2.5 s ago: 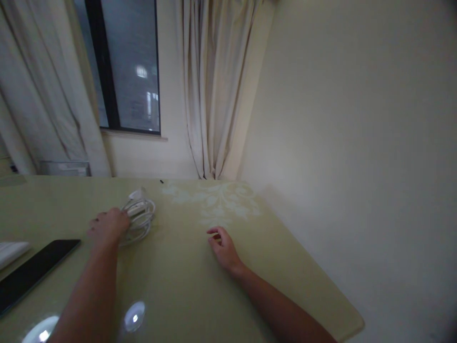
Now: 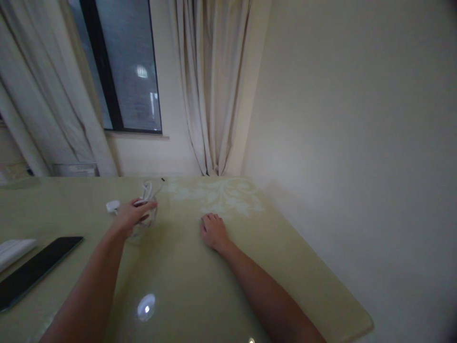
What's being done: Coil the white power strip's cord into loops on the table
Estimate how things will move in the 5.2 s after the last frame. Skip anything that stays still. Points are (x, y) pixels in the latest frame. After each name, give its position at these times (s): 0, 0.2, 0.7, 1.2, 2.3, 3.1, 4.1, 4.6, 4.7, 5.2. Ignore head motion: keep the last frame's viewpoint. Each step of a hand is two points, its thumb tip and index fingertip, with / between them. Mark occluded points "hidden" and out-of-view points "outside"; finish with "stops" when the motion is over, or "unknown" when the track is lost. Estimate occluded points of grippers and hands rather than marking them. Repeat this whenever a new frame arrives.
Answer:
white power strip with cord: (141, 207) (149, 196) (179, 202) (161, 213) (166, 213) (167, 209) (164, 212) (160, 214) stops
left hand: (158, 200)/(151, 200) (162, 189)/(155, 191) (189, 188)/(189, 195) (204, 202)/(197, 208) (213, 224)/(213, 217) (207, 185)/(204, 190) (208, 185)/(214, 183) (217, 194)/(222, 197) (220, 195)/(223, 198) (209, 193)/(207, 186)
right hand: (202, 225)/(200, 222) (201, 223)/(199, 220) (183, 193)/(192, 187) (213, 198)/(212, 202) (248, 161)/(241, 166) (255, 159)/(248, 162) (220, 166)/(216, 173) (218, 177)/(222, 170) (220, 178)/(220, 173) (219, 175)/(217, 170)

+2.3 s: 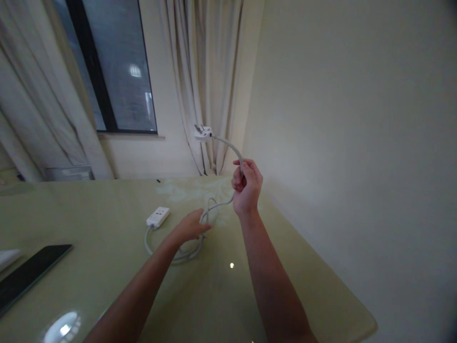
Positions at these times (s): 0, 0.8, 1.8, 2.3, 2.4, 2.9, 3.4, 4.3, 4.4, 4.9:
white power strip with cord: (158, 217) (157, 214) (154, 217) (151, 220) (151, 219) (149, 221) (151, 219) (162, 227) (162, 227) (169, 224)
left hand: (210, 225)/(210, 218) (202, 186)/(200, 191) (203, 186)/(209, 183) (213, 195)/(218, 198) (216, 196)/(219, 198) (204, 194)/(202, 187) (209, 199)/(206, 197) (183, 171)/(184, 180) (177, 168)/(178, 177) (158, 178)/(160, 176)
right hand: (243, 159)/(236, 165) (250, 157)/(244, 160) (215, 165)/(211, 173) (213, 177)/(217, 170) (215, 178)/(215, 173) (214, 176)/(212, 170) (222, 170)/(218, 167) (228, 165)/(227, 162) (230, 165)/(230, 162) (236, 167)/(237, 163)

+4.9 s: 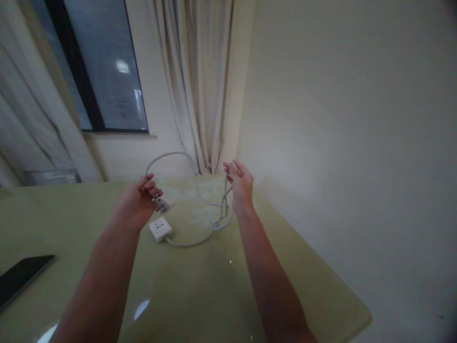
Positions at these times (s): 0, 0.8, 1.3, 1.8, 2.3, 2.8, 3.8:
white power strip with cord: (161, 229) (166, 233) (155, 226) (160, 227) (164, 231) (151, 224) (166, 231)
left hand: (148, 180)/(151, 177) (190, 192)/(192, 191) (191, 201)/(185, 191) (205, 188)/(205, 200) (178, 174)/(180, 180) (198, 186)/(200, 193) (180, 174)/(174, 194)
right hand: (230, 165)/(232, 161) (215, 174)/(213, 163) (210, 175)/(211, 163) (203, 176)/(204, 169) (196, 193)/(196, 200) (197, 185)/(198, 191) (211, 186)/(214, 194)

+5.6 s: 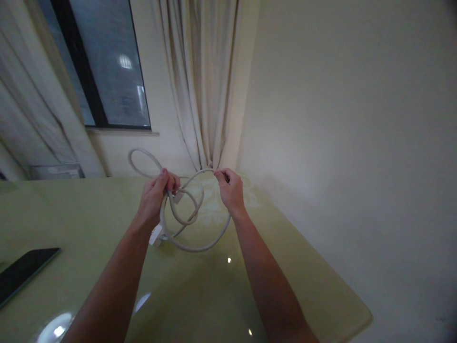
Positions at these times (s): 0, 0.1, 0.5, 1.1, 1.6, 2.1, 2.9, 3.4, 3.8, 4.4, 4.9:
white power strip with cord: (156, 234) (156, 235) (157, 238) (152, 240) (157, 236) (145, 233) (161, 238) (158, 239) (162, 236) (172, 189) (195, 166)
left hand: (169, 168)/(169, 190) (170, 168)/(170, 190) (168, 166)/(170, 187) (161, 168)/(167, 183) (175, 170)/(178, 179) (186, 172)/(187, 180) (189, 173)/(190, 172) (182, 232)/(182, 222) (180, 235)/(180, 233) (184, 188)/(189, 189) (205, 191)/(205, 180)
right hand: (215, 170)/(214, 176) (216, 169)/(215, 176) (229, 165)/(226, 170) (249, 156)/(246, 162) (250, 156)/(245, 168) (217, 164)/(220, 169) (195, 185)/(195, 186) (218, 175)/(216, 175) (220, 171)/(221, 178) (222, 161)/(221, 177) (202, 169)/(200, 182)

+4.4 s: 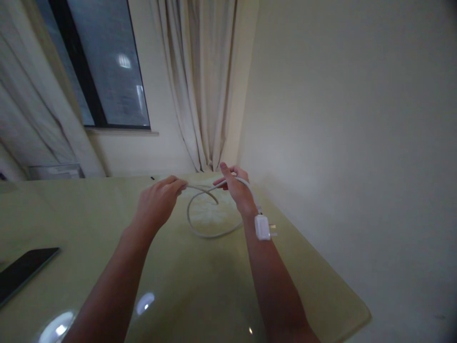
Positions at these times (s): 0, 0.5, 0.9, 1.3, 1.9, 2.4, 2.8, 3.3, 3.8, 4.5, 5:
white power strip with cord: (171, 189) (195, 165) (205, 167) (195, 165) (201, 162) (177, 155) (176, 152) (207, 159) (218, 159) (239, 151) (244, 150)
left hand: (184, 188)/(188, 188) (205, 190)/(205, 179) (200, 186)/(197, 172) (188, 177)/(184, 169) (186, 172)/(185, 168) (164, 167)/(159, 166) (160, 164)/(156, 162) (184, 171)/(182, 168) (191, 178)/(190, 174) (148, 184)/(146, 186) (140, 206)/(139, 202)
right hand: (222, 160)/(221, 175) (202, 168)/(199, 181) (204, 164)/(196, 181) (215, 159)/(208, 177) (201, 163)/(206, 179) (202, 163)/(195, 174) (193, 168)/(194, 174) (172, 186)/(175, 185) (206, 163)/(200, 170) (222, 159)/(223, 161) (220, 163)/(225, 160)

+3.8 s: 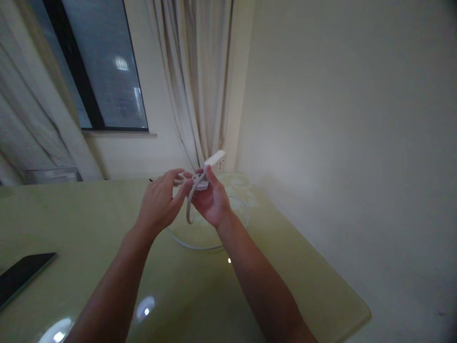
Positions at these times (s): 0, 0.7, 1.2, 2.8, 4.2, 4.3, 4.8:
white power strip with cord: (216, 161) (236, 153) (241, 152) (251, 168) (210, 178) (213, 177) (210, 169)
left hand: (189, 180)/(188, 176) (146, 186)/(144, 188) (138, 208)/(137, 204) unknown
right hand: (203, 165)/(198, 172) (220, 161)/(220, 163) (217, 165)/(222, 162) (232, 160)/(235, 155) (199, 173)/(195, 185) (203, 169)/(197, 186) (199, 172)/(203, 176)

